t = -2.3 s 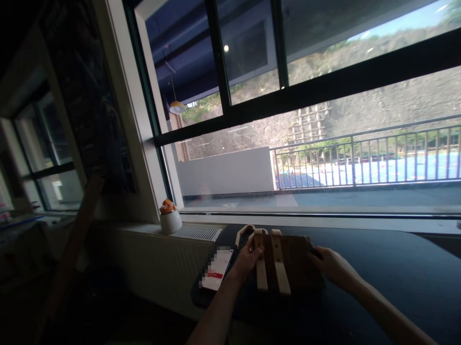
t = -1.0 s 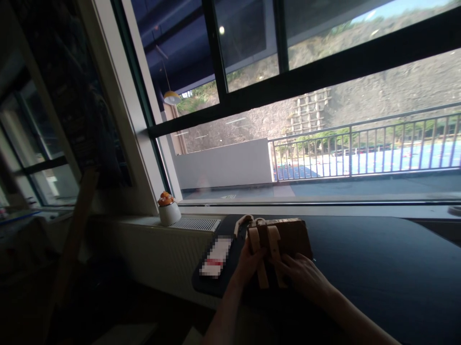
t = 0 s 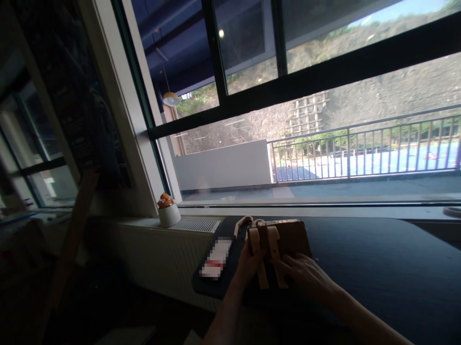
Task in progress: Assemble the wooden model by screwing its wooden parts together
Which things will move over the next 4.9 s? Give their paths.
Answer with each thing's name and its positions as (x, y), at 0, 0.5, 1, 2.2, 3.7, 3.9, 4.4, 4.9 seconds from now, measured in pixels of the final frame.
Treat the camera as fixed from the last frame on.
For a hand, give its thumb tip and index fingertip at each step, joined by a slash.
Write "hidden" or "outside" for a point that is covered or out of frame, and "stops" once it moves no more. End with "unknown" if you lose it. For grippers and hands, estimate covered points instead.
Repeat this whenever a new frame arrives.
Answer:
wooden model with brown board and pale slats: (279, 251) (277, 249) (278, 251) (278, 250) hidden (279, 249) (279, 250) (285, 262)
black-handled screwdriver: (312, 257) (314, 252) (303, 267) (292, 264) (298, 259) (296, 258) (299, 265) (309, 254)
right hand: (294, 270)/(273, 259) (300, 250)/(301, 247) (301, 266)/(297, 259) (302, 271)/(286, 263) (302, 263)/(300, 271) (295, 259)/(298, 264) (297, 257)/(302, 273) (308, 257)/(299, 254)

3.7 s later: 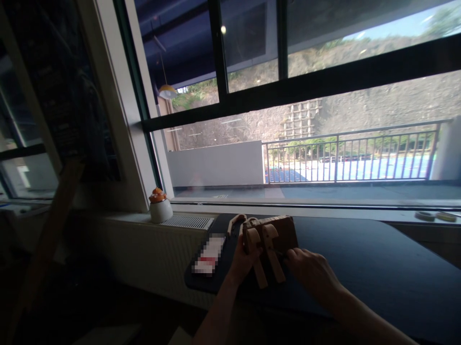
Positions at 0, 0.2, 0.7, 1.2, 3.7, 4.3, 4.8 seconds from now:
wooden model with brown board and pale slats: hidden (271, 246) (271, 247) (276, 258) (280, 262) stops
black-handled screwdriver: (289, 256) (288, 254) (290, 261) (299, 251) hidden (271, 238) (269, 238)
right hand: (293, 259)/(291, 267) (286, 256)/(289, 260) (288, 254)/(292, 269) (299, 254)/(290, 251) unknown

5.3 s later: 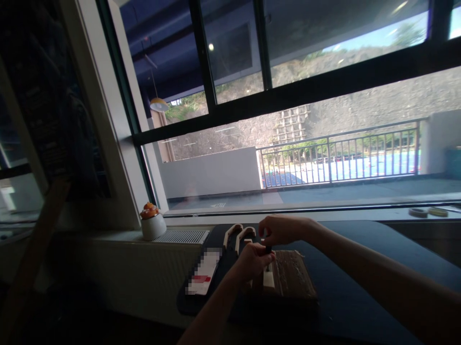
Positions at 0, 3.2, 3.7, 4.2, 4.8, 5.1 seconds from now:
left hand: (277, 256)/(278, 258) (275, 254)/(273, 259) (273, 256)/(272, 262) (274, 258)/(275, 260) (261, 256)/(262, 255) unknown
right hand: (265, 242)/(266, 240) (259, 241)/(260, 235) (256, 235)/(259, 239) (258, 237)/(262, 236) (265, 242)/(266, 245) (266, 247)/(266, 250)

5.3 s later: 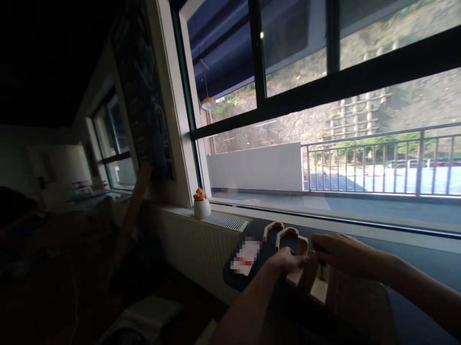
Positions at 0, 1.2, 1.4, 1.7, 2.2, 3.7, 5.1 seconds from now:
wooden model with brown board and pale slats: (333, 291) (304, 255) stops
black-handled screwdriver: (322, 262) (327, 278) stops
left hand: (309, 258)/(299, 258) (290, 257)/(285, 244) (290, 257)/(285, 243) (290, 257)/(285, 243) (291, 258)/(286, 244) stops
right hand: (318, 250)/(319, 255) (328, 277)/(328, 285) (329, 282)/(323, 279) (331, 280)/(327, 286) (332, 278)/(324, 277) (333, 279)/(326, 280) (331, 275)/(335, 285)

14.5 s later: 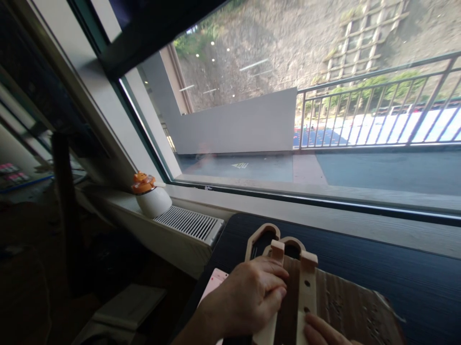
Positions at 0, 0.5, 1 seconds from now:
left hand: (288, 287)/(310, 298) (259, 248)/(272, 247) (262, 231)/(257, 232)

